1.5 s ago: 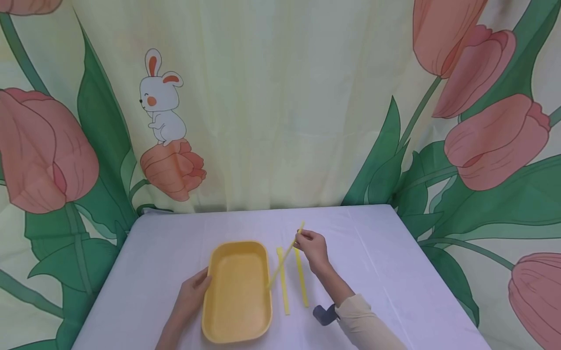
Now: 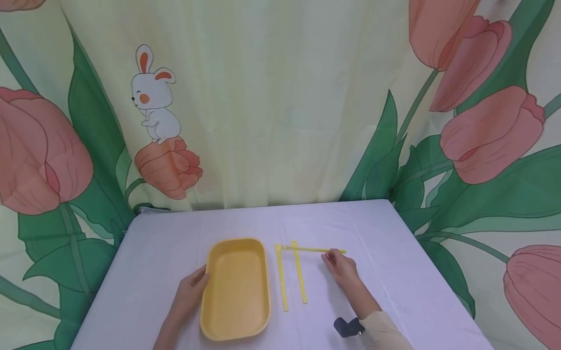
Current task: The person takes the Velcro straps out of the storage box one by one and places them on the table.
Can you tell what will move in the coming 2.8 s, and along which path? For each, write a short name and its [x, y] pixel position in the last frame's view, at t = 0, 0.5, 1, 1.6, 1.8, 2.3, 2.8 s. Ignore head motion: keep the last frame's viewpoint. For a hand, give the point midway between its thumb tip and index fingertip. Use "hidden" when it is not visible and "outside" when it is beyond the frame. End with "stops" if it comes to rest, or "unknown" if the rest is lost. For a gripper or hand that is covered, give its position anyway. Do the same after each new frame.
yellow Velcro strap: [311, 250] [326, 246] [321, 256] [316, 266] stops
right hand: [333, 252] [336, 258] [331, 270] [326, 281] [326, 281] [325, 267] [325, 263]

